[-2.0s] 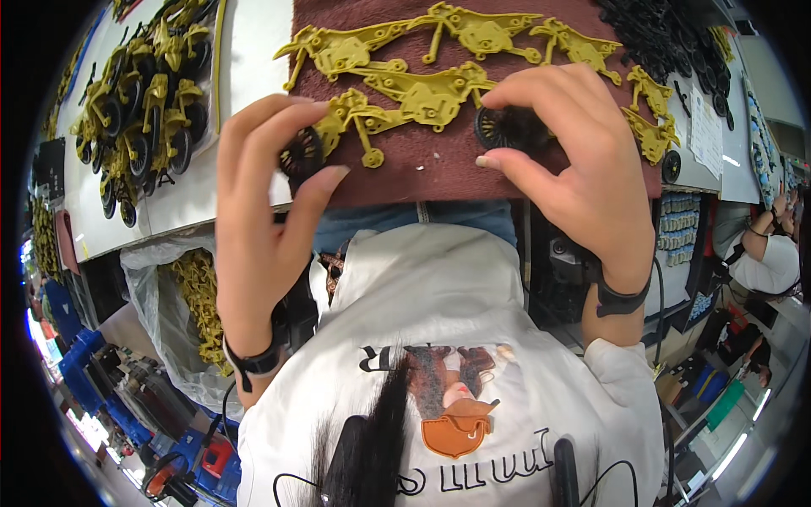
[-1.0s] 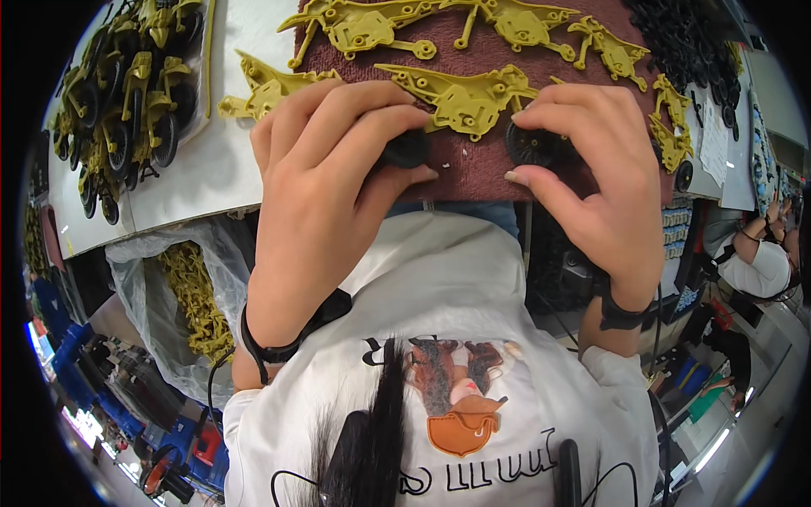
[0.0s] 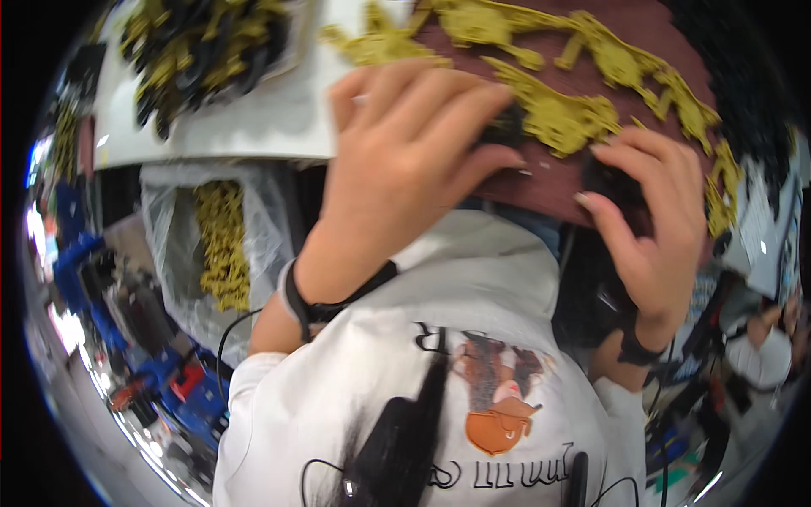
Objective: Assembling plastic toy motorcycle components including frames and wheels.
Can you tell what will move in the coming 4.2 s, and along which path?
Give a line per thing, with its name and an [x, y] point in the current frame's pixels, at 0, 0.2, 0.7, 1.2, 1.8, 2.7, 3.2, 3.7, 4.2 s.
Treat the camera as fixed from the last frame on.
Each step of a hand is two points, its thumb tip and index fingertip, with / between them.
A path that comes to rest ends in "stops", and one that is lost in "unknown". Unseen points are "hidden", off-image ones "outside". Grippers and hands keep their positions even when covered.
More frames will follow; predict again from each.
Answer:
black spoked toy wheel: [503, 127] [529, 121] [485, 116] stops
black spoked toy wheel: [608, 177] [610, 178] [595, 166] [606, 177] stops
black spoked toy wheel: hidden hidden hidden hidden hidden hidden [371, 127] [270, 148] [311, 109]
black spoked toy wheel: hidden hidden hidden hidden [751, 160] [786, 246] [589, 141] [419, 126] [448, 137]
yellow motorcycle frame half: [383, 44] [383, 44] [383, 44] [383, 44] [383, 44] [383, 44] [383, 44] [383, 44] [386, 85]
left hand: [492, 155]/[495, 96] [520, 164]/[507, 109] [485, 137]/[461, 70] [757, 63]/[746, 45] [756, 113]/[773, 106] unknown
right hand: [600, 199]/[613, 155] [602, 196]/[622, 156] [575, 197]/[606, 156] [779, 226]/[787, 209] [745, 163]/[756, 162] [778, 258]/[793, 246] [601, 184]/[617, 117] [426, 153]/[396, 104] [475, 159]/[422, 120]

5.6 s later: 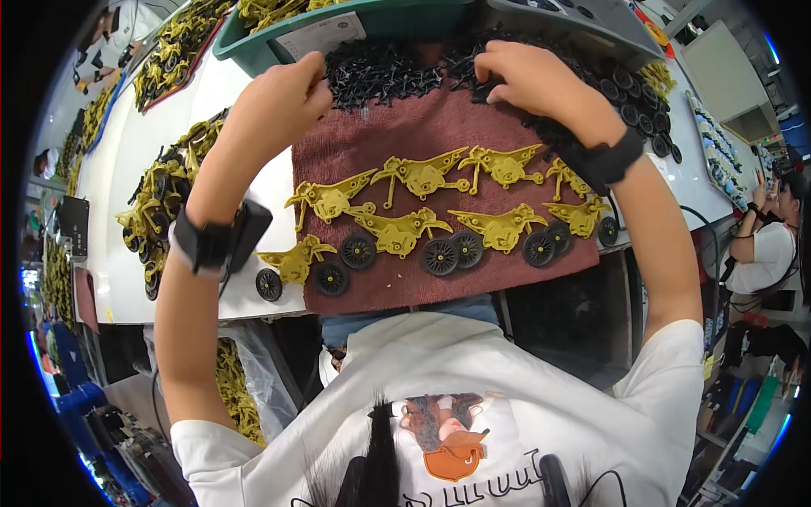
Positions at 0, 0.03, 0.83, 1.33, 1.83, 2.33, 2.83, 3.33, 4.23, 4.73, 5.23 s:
yellow motorcycle frame half: [399, 232] [399, 232] [399, 232] [399, 232] [399, 232] [399, 232] [399, 232] [399, 232] [388, 262] [389, 257] [395, 243]
yellow motorcycle frame half: [422, 176] [422, 176] [422, 176] hidden hidden hidden hidden hidden [410, 243] [398, 244] [412, 252]
black toy handlebar: hidden hidden [414, 227] [416, 248] [412, 215] [410, 215] [407, 214] [400, 216] [401, 217] [401, 217] [419, 219]
small black toy kickstand: hidden hidden [375, 297] [396, 274] [396, 272] hidden hidden hidden hidden hidden hidden
left hand: [328, 88]/[322, 79] [325, 91]/[318, 84] [367, 298]/[364, 295] [399, 286]/[383, 295] [406, 279]/[388, 291] [407, 277]/[393, 298] [407, 280]/[393, 300] [411, 284]/[396, 298] [359, 272]/[356, 219] [367, 270]/[375, 228] [372, 276]/[367, 231]
right hand: [492, 97]/[486, 75] [493, 96]/[489, 75] [420, 229]/[417, 215] [421, 238]/[412, 231] [436, 212]/[417, 205] [413, 208]/[418, 190] [404, 225]/[409, 206] [407, 219]/[420, 193] [421, 281]/[401, 250] [414, 255]/[409, 232] [410, 257]/[451, 200]

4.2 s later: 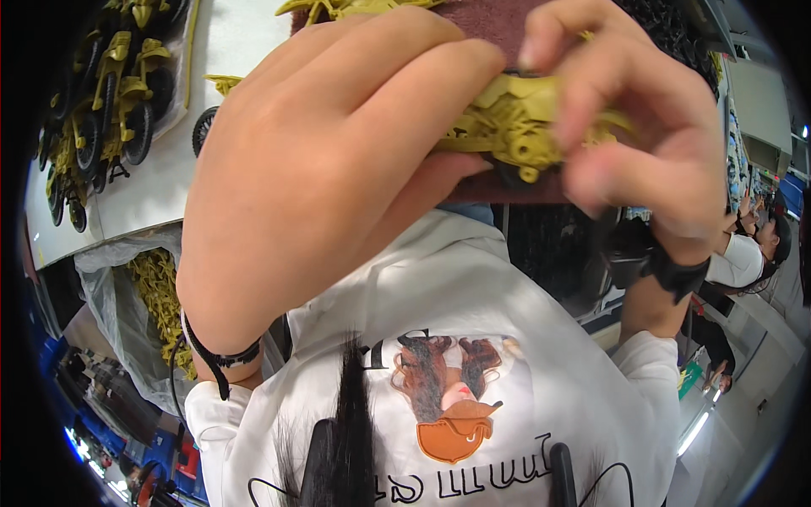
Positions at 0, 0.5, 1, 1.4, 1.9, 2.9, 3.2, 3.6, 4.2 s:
yellow motorcycle frame half: [507, 142] [458, 132] [494, 110] [479, 125] [501, 123] hidden hidden hidden hidden
yellow motorcycle frame half: [517, 117] [458, 115] [493, 132] [469, 153] [493, 144] hidden hidden hidden hidden
black toy handlebar: [486, 73] [490, 74] [544, 86] [580, 144] [599, 110] hidden hidden hidden hidden
tray piled with toy motorcycles: [112, 101] [112, 101] [112, 101] [112, 101] [112, 101] [112, 101] [112, 101] [112, 101] [101, 78]
left hand: [407, 148]/[448, 49] [404, 147]/[443, 79] [416, 159]/[434, 80] [470, 184]/[431, 96] [506, 157]/[455, 94] unknown
right hand: [559, 189]/[536, 126] [486, 137]/[500, 100] [511, 140]/[606, 80] [560, 215]/[554, 89] [572, 155]/[546, 84] [550, 184]/[560, 115] [517, 175]/[524, 136] [509, 186]/[511, 153] [190, 31]/[216, 10]

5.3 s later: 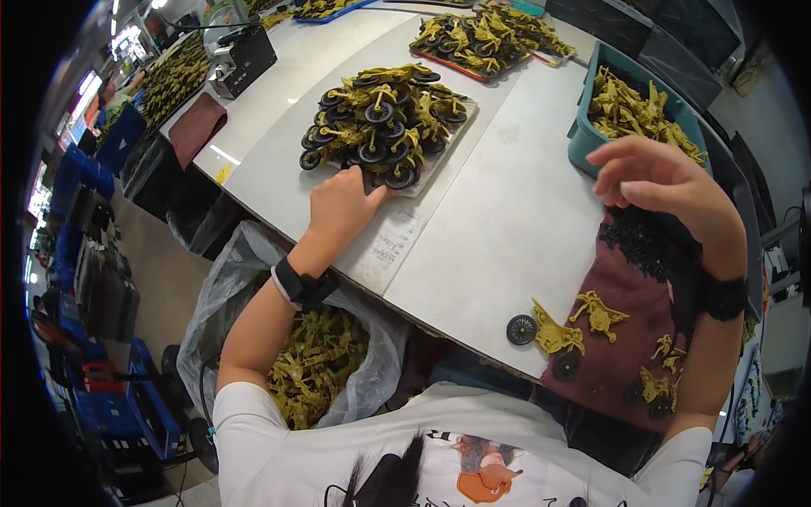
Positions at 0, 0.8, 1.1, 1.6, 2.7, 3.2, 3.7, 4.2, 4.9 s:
tray piled with toy motorcycles: [387, 124] [384, 104] [354, 79] [350, 80] [364, 25] stops
left hand: [384, 192]/[354, 192] [418, 167]/[426, 149] [377, 128]/[385, 111] [328, 108]/[331, 111] [340, 53]/[333, 61] [364, 119]/[361, 105] [377, 209]/[366, 174] [372, 222]/[363, 182] [396, 139]/[381, 113]
right hand: [622, 189]/[593, 164] [679, 259]/[659, 228] unknown

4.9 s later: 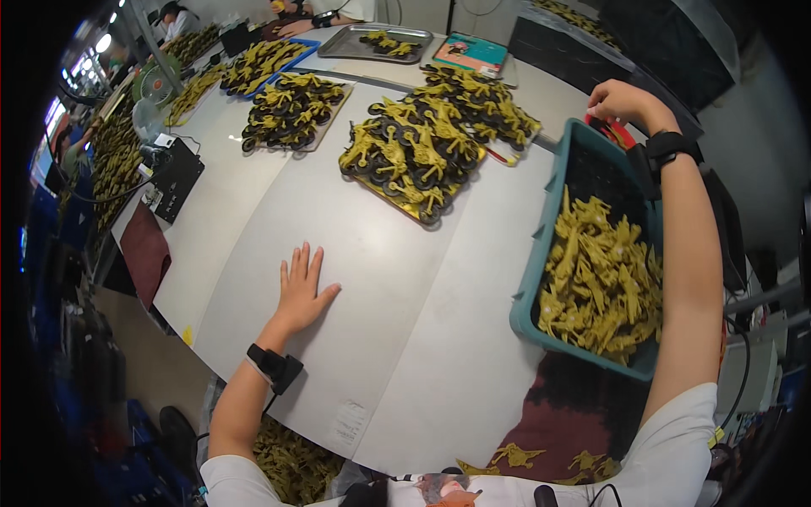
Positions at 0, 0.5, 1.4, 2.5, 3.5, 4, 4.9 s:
teal and orange cartoon board: [471, 55] [471, 55] [491, 66] [534, 31] [405, 374] [410, 381] [444, 438]
left hand: [336, 288]/[317, 250] [331, 313]/[314, 269] [326, 311]/[307, 278] [333, 303]/[319, 265] [292, 370]/[289, 334] [371, 399]/[357, 375] [385, 471]/[385, 463]
right hand: [594, 114]/[596, 110] [530, 83]/[523, 74] [517, 84]/[524, 94] [588, 52]/[582, 48] [474, 488]/[467, 464] outside/[491, 498] [497, 488]/[502, 476]

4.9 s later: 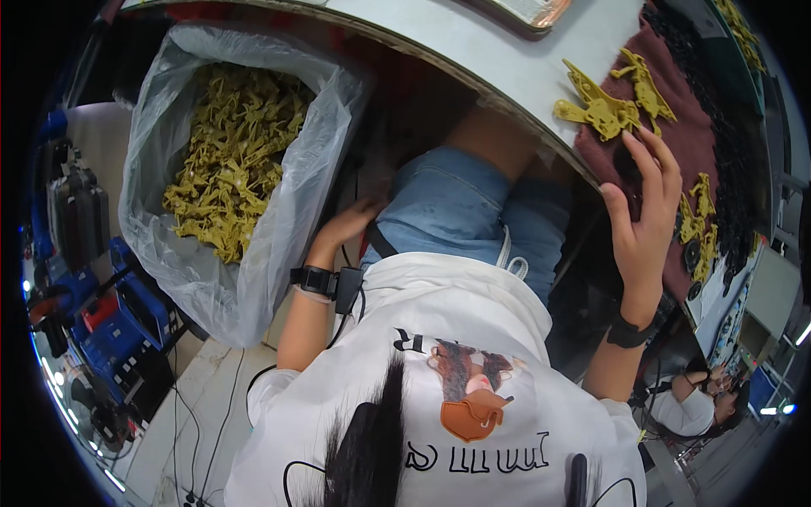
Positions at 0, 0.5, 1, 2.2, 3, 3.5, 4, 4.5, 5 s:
left hand: [379, 199]/[381, 194] [374, 221]/[383, 218] [361, 251]/[364, 251] [344, 385]/[343, 389] [335, 277]/[339, 274] [329, 297]/[333, 294] [321, 288]/[325, 286] [313, 289]/[318, 287] [316, 274]/[327, 257]
right hand: [607, 182]/[626, 140] [584, 258]/[581, 244] [549, 278]/[545, 277] [568, 290]/[569, 288] [544, 229]/[543, 220] [527, 234]/[527, 225] [521, 237]/[520, 227] [498, 272]/[498, 264] [497, 234]/[497, 227]

